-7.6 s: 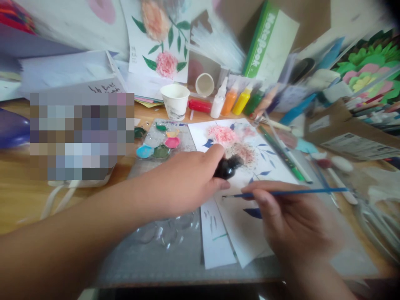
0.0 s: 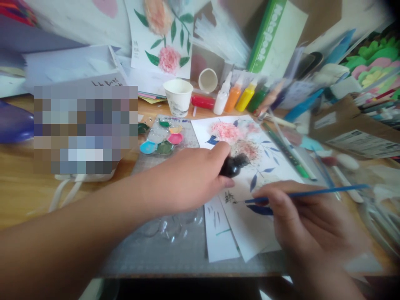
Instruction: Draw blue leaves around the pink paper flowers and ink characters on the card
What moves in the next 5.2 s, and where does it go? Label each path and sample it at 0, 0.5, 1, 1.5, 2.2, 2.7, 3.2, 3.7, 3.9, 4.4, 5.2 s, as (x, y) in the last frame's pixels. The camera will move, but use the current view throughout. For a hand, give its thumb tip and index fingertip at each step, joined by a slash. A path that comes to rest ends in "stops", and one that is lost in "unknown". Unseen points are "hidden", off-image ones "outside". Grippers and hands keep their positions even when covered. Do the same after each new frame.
blue thin paintbrush: hidden outside (356, 177) (360, 161) (396, 179) outside outside (319, 215) (314, 213) (308, 213) (311, 215)
small black ink bottle: (231, 166) (228, 171) (226, 176) (227, 175) (226, 175) (227, 174) (228, 172) (232, 171) stops
left hand: (230, 179)/(221, 167) (228, 184)/(225, 170) (226, 188)/(227, 173) (226, 188)/(228, 173) (226, 187)/(227, 171) stops

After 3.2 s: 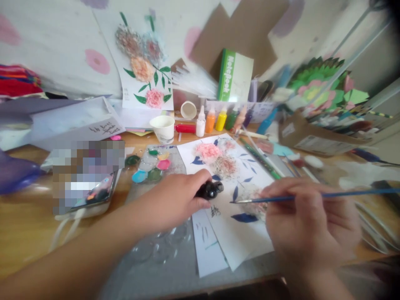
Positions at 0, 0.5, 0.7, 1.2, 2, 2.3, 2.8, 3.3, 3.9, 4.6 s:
blue thin paintbrush: (312, 197) (272, 216) (268, 215) (265, 215) (266, 216) (267, 219) (263, 221) (265, 217) (268, 211) (269, 219)
right hand: (296, 192)/(292, 197) (254, 216)/(250, 214) (250, 216)/(246, 214) (246, 217)/(242, 215) (247, 218)/(242, 215) (248, 219)/(244, 217) (244, 221)/(240, 222) (246, 217)/(244, 219) (249, 213)/(246, 213) (248, 215)/(245, 218)

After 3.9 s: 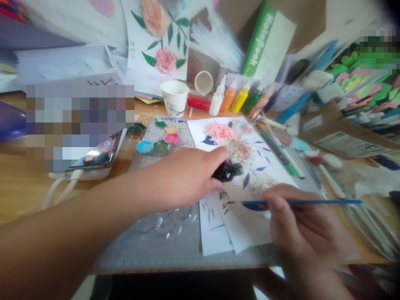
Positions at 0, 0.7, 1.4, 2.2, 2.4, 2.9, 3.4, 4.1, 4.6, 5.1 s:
blue thin paintbrush: (295, 202) (300, 211) (298, 208) (294, 203) (297, 207) (297, 205) (300, 204) (299, 206) (305, 208) (302, 203)

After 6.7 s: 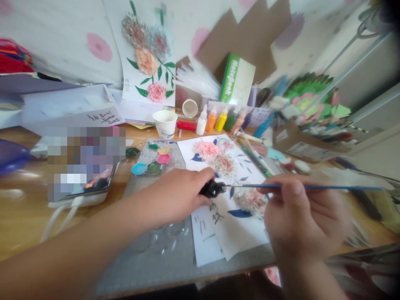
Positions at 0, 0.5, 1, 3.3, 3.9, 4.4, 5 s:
blue thin paintbrush: (302, 187) (303, 187) (289, 219) (278, 226) stops
right hand: (285, 180)/(275, 182) (290, 180)/(278, 183) (276, 210)/(270, 212) (255, 223)/(256, 228) (255, 225)/(256, 234) (257, 222)/(255, 225) (257, 220)/(257, 226)

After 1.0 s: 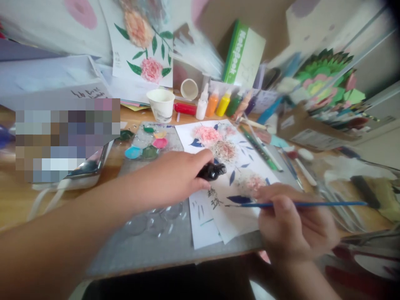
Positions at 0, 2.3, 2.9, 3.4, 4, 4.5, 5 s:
blue thin paintbrush: (295, 205) (282, 212) (282, 215) (284, 212) (284, 212) (283, 210) (283, 208)
right hand: (281, 195)/(273, 198) (255, 208)/(256, 214) (255, 210)/(256, 219) (257, 207)/(256, 211) (258, 206)/(258, 212) unknown

